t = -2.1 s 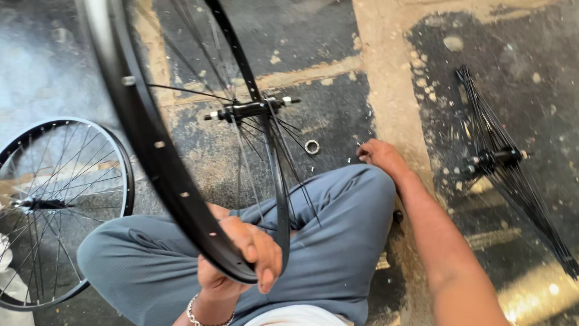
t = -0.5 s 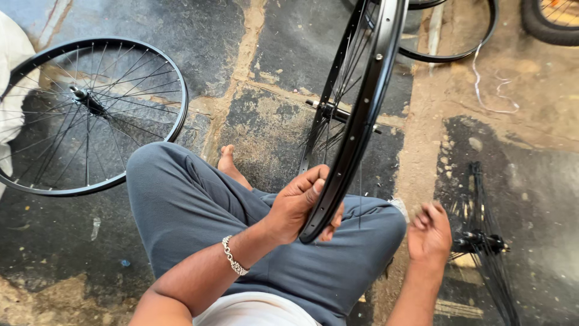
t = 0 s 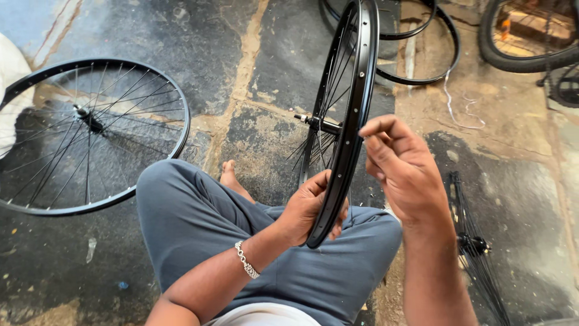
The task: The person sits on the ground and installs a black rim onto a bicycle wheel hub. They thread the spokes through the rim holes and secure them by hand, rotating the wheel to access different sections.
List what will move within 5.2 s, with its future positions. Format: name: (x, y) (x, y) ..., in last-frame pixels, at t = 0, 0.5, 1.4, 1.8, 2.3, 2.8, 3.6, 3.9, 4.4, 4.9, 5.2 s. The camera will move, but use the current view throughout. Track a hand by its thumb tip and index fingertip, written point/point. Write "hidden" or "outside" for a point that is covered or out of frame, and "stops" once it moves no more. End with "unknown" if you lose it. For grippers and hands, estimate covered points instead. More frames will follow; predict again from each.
black bicycle rim with hub and loose spokes: (339, 120) (321, 122) (306, 122) (305, 120) (301, 119) (291, 116) (274, 114) (290, 116) (295, 114) (292, 110) (288, 110)
small silver spoke nipple: hidden hidden (343, 210) (333, 198) (324, 191) hidden hidden hidden hidden hidden hidden
left hand: (329, 189)/(337, 191) (309, 165)/(319, 177) (315, 181)/(325, 189) (316, 182)/(326, 189) (318, 183)/(325, 188) (313, 179)/(323, 186) (309, 176)/(321, 184) (326, 174)/(338, 180) (329, 171)/(343, 176) (320, 167)/(334, 168) (309, 176)/(316, 166)
right hand: (371, 136)/(365, 132) (329, 155)/(322, 154) (349, 218)/(347, 206) (334, 203)/(338, 198) (325, 197)/(331, 189) (317, 193)/(319, 183) (310, 191)/(315, 178) (332, 192)/(335, 180) (338, 190)/(340, 182) (328, 172)/(327, 157) (316, 178)/(314, 168)

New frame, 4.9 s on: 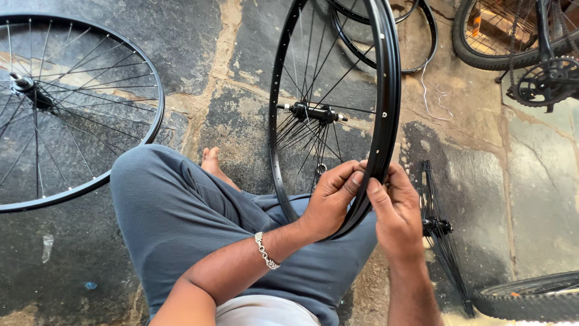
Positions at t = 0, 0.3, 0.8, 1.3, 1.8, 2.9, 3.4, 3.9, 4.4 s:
black bicycle rim with hub and loose spokes: (331, 112) (328, 113) (323, 109) (312, 96) (306, 91) stops
left hand: (362, 175)/(374, 176) (351, 185)/(357, 175) (349, 173)/(355, 170) (337, 177)/(344, 173) (332, 173)/(337, 170) (320, 176)/(321, 172) stops
right hand: (373, 182)/(368, 164) (361, 188)/(357, 177) (360, 187)/(368, 170) (348, 186)/(366, 171) (349, 187)/(349, 174) (329, 185)/(335, 173) (327, 187)/(330, 172) (332, 185)/(332, 174) (334, 185)/(333, 173)

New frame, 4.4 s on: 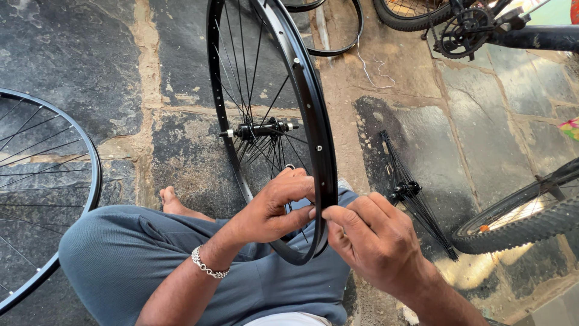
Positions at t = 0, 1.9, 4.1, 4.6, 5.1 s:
black bicycle rim with hub and loose spokes: (271, 127) (272, 114) (274, 106) (269, 116) (276, 124)
left hand: (317, 214)/(320, 210) (320, 183)/(327, 174) (317, 176)/(325, 165) (311, 199)/(310, 193) (311, 210)/(304, 209)

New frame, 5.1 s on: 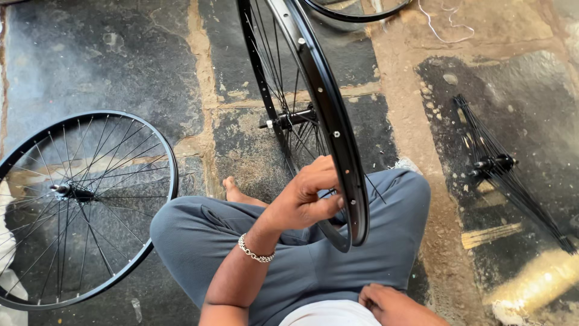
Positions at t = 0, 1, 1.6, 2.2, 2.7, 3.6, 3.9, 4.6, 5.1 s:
black bicycle rim with hub and loose spokes: (304, 113) (299, 117) (317, 111) (322, 118) (325, 122) (311, 120) (322, 121) (321, 125) (328, 126)
left hand: (347, 201)/(340, 200) (355, 192)/(357, 190) (354, 202)/(352, 197) (358, 217)/(373, 219) (350, 194)/(352, 193) (351, 186)/(354, 181) (335, 178)/(345, 186) (354, 208)/(366, 216) (355, 191)/(370, 203)
right hand: (370, 307)/(364, 304) (401, 228)/(392, 213) (389, 185)/(378, 174) (387, 194)/(376, 186) (391, 200)/(385, 183) (343, 200)/(335, 188) (385, 170)/(378, 165) (385, 157)/(381, 155) (414, 188)/(424, 186)

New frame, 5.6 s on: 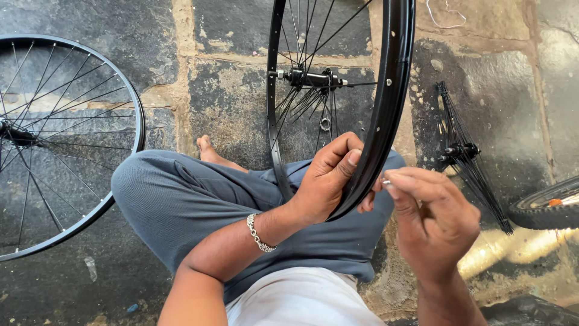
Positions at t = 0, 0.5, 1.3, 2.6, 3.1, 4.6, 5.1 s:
black bicycle rim with hub and loose spokes: (333, 79) (319, 80) (307, 80) (286, 35) (320, 25) (316, 14) (313, 42)
small silver spoke nipple: (386, 183) (352, 180) hidden (342, 138) (367, 140) hidden (344, 143)
left hand: (350, 152)/(362, 163) (341, 153)/(352, 165) (334, 153)/(348, 160) (170, 20)/(187, 18) outside outside (312, 116)/(346, 101)
right hand: (390, 183)/(397, 178) (350, 185)/(360, 178) (346, 175)/(347, 135) (339, 144)/(337, 133) (362, 129)/(371, 133) (334, 135)/(357, 143) (346, 155)/(341, 143)

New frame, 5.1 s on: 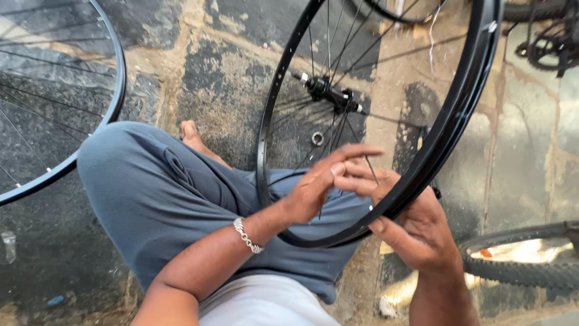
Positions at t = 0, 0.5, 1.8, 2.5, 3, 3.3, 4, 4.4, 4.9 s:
black bicycle rim with hub and loose spokes: (366, 98) (352, 106) (346, 108) (345, 107) (339, 106) (338, 102) (332, 103) stops
small silver spoke nipple: (371, 208) (361, 219) hidden hidden hidden hidden hidden hidden hidden
left hand: (340, 167)/(373, 158) (359, 211)/(363, 212) (354, 218)/(359, 224) (351, 216)/(356, 225) stops
right hand: (371, 221)/(368, 207) (365, 233)/(372, 210) (362, 240)/(370, 238) (357, 241)/(367, 237) (354, 242)/(364, 240) (355, 233)/(367, 236) stops

